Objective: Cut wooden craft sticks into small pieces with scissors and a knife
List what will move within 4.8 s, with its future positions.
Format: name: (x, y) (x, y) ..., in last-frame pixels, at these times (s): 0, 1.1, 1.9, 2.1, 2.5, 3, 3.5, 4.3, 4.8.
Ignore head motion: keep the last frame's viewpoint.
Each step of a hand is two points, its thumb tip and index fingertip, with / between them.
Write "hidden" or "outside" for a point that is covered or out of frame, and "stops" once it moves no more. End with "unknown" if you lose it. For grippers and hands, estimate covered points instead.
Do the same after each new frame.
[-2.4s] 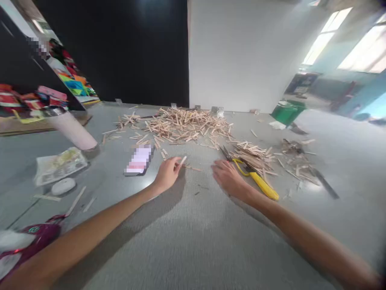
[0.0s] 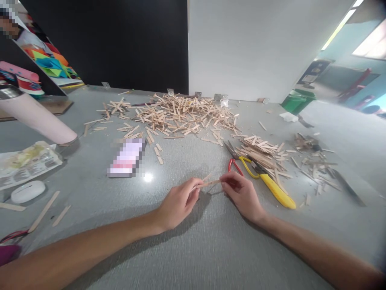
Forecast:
scissors with red and yellow handles: (236, 158) (236, 158) (236, 158) (236, 158) (236, 158) (240, 163) (239, 201) (267, 235) (242, 220)
wooden craft stick: hidden (216, 136) (199, 178) (197, 178) (193, 182) (202, 186) (194, 160) (200, 182) (193, 181)
left hand: (198, 190)/(203, 188) (174, 176)/(186, 170) (207, 182)/(208, 186) (207, 185)/(205, 187) (199, 184)/(195, 186) (207, 195)/(200, 197) (187, 151)/(185, 157) (202, 165)/(196, 174) (201, 159)/(200, 162)
right hand: (221, 183)/(220, 182) (219, 147)/(214, 149) (210, 184)/(206, 188) (207, 186)/(203, 190) (235, 166)/(234, 168) (246, 169)/(250, 177) (226, 209)/(227, 205) (231, 229)/(219, 237) (232, 216)/(226, 242)

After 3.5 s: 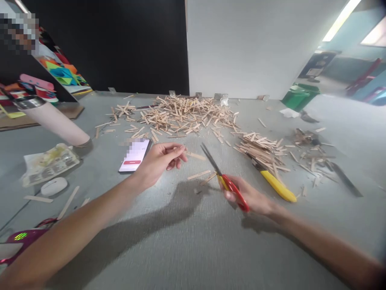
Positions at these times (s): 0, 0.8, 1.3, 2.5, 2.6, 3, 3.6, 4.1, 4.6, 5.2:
scissors with red and yellow handles: (221, 176) (251, 207) (229, 196) (218, 192) (218, 191) (217, 190) (219, 190) (222, 187) (222, 184) (220, 190)
wooden craft stick: (194, 155) (200, 175) (194, 174) (198, 167) (199, 167) (198, 167) (198, 167) (196, 166) (192, 158) (194, 161)
left hand: (188, 147)/(187, 154) (201, 160)/(197, 168) (200, 155)/(200, 157) (205, 157)/(205, 165) (206, 158)/(205, 167) (204, 158)/(205, 168) (204, 159)/(206, 168) (204, 156)/(205, 166) (198, 145)/(198, 159) (201, 148)/(204, 160)
right hand: (223, 196)/(226, 195) (228, 213)/(219, 223) (229, 203)/(225, 227) (219, 206)/(230, 230) (219, 205)/(230, 230) (219, 204)/(235, 230) (222, 202)/(239, 228) (227, 194)/(236, 222) (232, 198)/(228, 222) (229, 201)/(229, 225)

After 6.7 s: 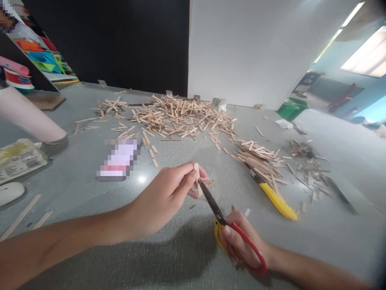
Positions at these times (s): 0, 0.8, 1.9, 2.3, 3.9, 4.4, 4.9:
scissors with red and yellow handles: hidden (222, 219) (222, 220) (221, 221) (226, 222) (226, 225) (227, 226)
wooden craft stick: (198, 179) (194, 180) (194, 182) (194, 183) (203, 170) (208, 177) (210, 180)
left hand: (203, 169)/(207, 183) (205, 169)/(204, 187) (203, 169)/(202, 185) (204, 169)/(202, 187) (197, 181)/(202, 175) (204, 189)/(208, 186) (206, 194)/(211, 189)

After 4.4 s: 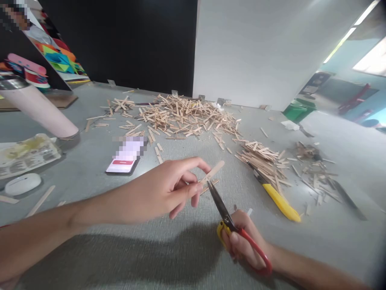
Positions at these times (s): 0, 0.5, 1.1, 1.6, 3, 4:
scissors with red and yellow handles: (229, 222) (229, 223) (228, 223) (228, 218) (231, 203) (226, 214)
wooden craft stick: (212, 173) (214, 176) (214, 177) (208, 174) (196, 163) (194, 155)
left hand: (208, 184)/(211, 182) (210, 190)/(215, 186) (205, 189)/(214, 182) (205, 180)/(207, 180) (203, 170)/(201, 167) (206, 168)/(201, 172)
right hand: (228, 237)/(232, 254) (226, 239)/(235, 254) (223, 236)/(237, 250) (223, 227)/(241, 258) (229, 202)/(237, 237) (237, 227)/(223, 246)

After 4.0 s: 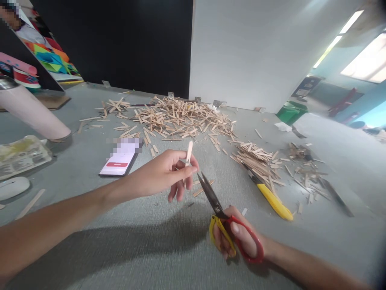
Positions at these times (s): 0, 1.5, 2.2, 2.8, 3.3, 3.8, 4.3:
scissors with red and yellow handles: (221, 214) (224, 216) (230, 189) (227, 198) (227, 203) (231, 228) (230, 233)
wooden craft stick: (189, 156) (202, 171) (200, 159) (204, 167) (204, 168) (196, 166) (199, 169)
left hand: (200, 169)/(196, 173) (206, 173)/(206, 176) (199, 164)/(197, 167) (199, 165)/(199, 173) (199, 170)/(198, 174) (204, 178)/(205, 164) (204, 178)/(211, 181)
right hand: (231, 227)/(218, 246) (227, 219)/(225, 251) (222, 190)/(228, 212) (218, 202)/(228, 220) (218, 207)/(226, 224) (230, 239)/(229, 258) (229, 244)/(232, 274)

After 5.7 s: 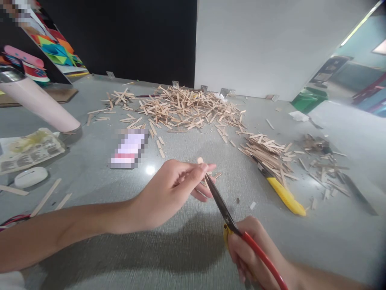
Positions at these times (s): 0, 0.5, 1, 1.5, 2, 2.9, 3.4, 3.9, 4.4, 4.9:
scissors with red and yellow handles: (233, 226) (234, 226) (233, 227) (232, 222) (231, 223) (233, 229) (233, 221) (230, 218) (233, 221) (230, 213)
wooden craft stick: (203, 171) (203, 172) (197, 177) (199, 173) (201, 174) (198, 184) (203, 171) (204, 169) (206, 170) (204, 165)
left hand: (213, 165)/(216, 192) (213, 165)/(212, 191) (212, 172)/(212, 190) (209, 164)/(211, 180) (209, 166)/(214, 179) (211, 175)/(205, 201) (206, 186)/(208, 186) (205, 188)/(205, 191) (206, 187)/(214, 183) (207, 179)/(215, 173)
right hand: (222, 234)/(241, 263) (222, 230)/(247, 269) (219, 233)/(251, 277) (235, 229)/(239, 268) (228, 227)/(242, 269) (226, 236)/(254, 282) (227, 224)/(243, 269) (226, 221)/(239, 266) (227, 224)/(244, 267) (232, 217)/(234, 252)

